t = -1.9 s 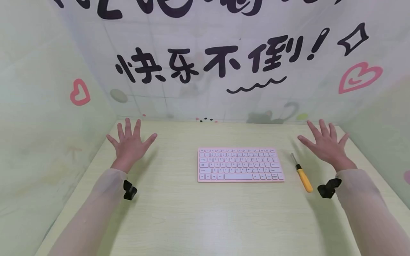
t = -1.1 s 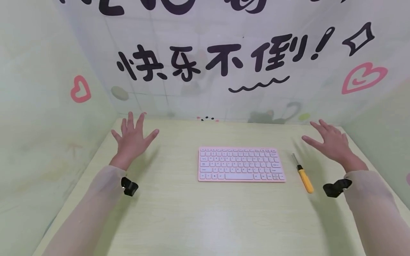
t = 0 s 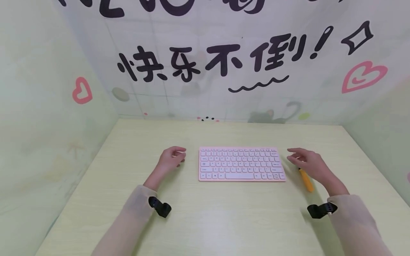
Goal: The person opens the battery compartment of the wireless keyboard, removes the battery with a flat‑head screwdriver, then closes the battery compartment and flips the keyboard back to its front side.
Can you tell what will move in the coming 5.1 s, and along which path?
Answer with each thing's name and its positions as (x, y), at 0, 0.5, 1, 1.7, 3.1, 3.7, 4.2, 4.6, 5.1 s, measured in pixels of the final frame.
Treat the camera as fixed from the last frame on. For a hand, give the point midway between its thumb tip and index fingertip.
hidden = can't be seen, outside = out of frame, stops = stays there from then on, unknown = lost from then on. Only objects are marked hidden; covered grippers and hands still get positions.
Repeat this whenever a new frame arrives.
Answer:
pink wireless keyboard: (242, 164) (242, 164) (242, 164) (241, 164) (241, 161) (240, 158) (241, 158) (240, 155) (236, 152)
left hand: (185, 152) (198, 158) (202, 156) (202, 157) (200, 154) (199, 148) (200, 146) (198, 142) (197, 137)
right hand: (290, 155) (282, 160) (280, 160) (282, 160) (283, 157) (283, 155) (283, 155) (282, 154) (279, 156)

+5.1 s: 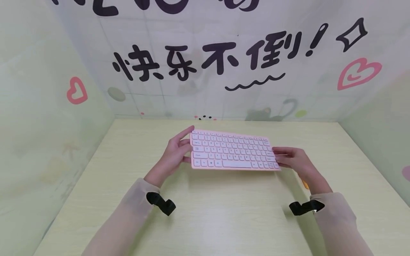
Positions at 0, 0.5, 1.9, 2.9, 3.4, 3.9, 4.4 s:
pink wireless keyboard: (233, 151) (229, 149) (219, 141) (225, 124) (233, 120) (242, 123) (242, 124)
left hand: (193, 136) (194, 133) (198, 119) (216, 98) (227, 90) (241, 78) (242, 82)
right hand: (276, 154) (267, 158) (232, 160) (240, 144) (244, 141) (251, 137) (250, 138)

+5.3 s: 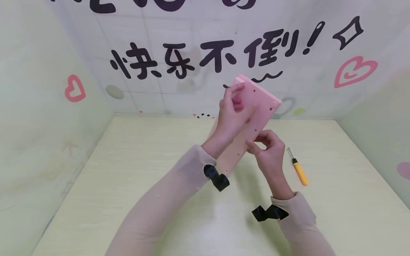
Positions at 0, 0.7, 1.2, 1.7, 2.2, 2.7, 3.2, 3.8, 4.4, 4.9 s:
pink wireless keyboard: (247, 124) (248, 123) (251, 125) (254, 123) (256, 121) (257, 121) (254, 122) (247, 129) (245, 138) (238, 144)
pink battery cover: hidden (243, 89) (250, 89) (255, 89) (260, 86) (263, 87) (262, 89) (260, 99) (264, 111) (261, 121)
left hand: (251, 93) (245, 119) (232, 134) (221, 146) (212, 151) (213, 150) (210, 150) (205, 150) (202, 152) (196, 154)
right hand: (251, 138) (255, 138) (259, 137) (263, 135) (266, 132) (267, 132) (266, 133) (273, 131) (285, 134) (282, 140)

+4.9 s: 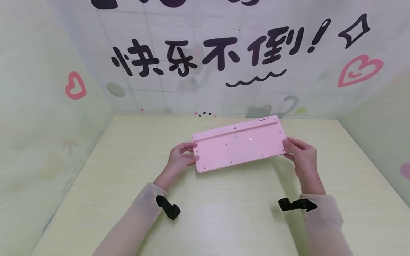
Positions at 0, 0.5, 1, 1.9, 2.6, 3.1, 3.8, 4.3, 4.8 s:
pink wireless keyboard: (240, 144) (241, 149) (244, 152) (243, 160) stops
pink battery cover: (264, 120) (266, 127) (269, 136) (268, 145) stops
left hand: (198, 153) (199, 153) (204, 153) (204, 159) (205, 160) (205, 160) (204, 160) (220, 147) (245, 148)
right hand: (285, 139) (288, 149) (289, 155) (286, 165) (283, 168) stops

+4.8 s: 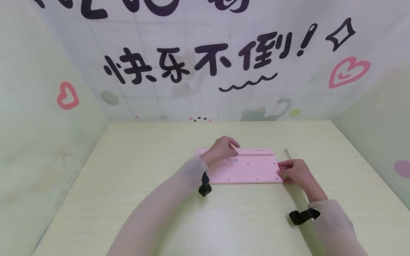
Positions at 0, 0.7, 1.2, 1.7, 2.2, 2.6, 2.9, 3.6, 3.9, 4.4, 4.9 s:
left hand: (240, 151) (254, 154) (259, 153) (260, 152) (262, 151) stops

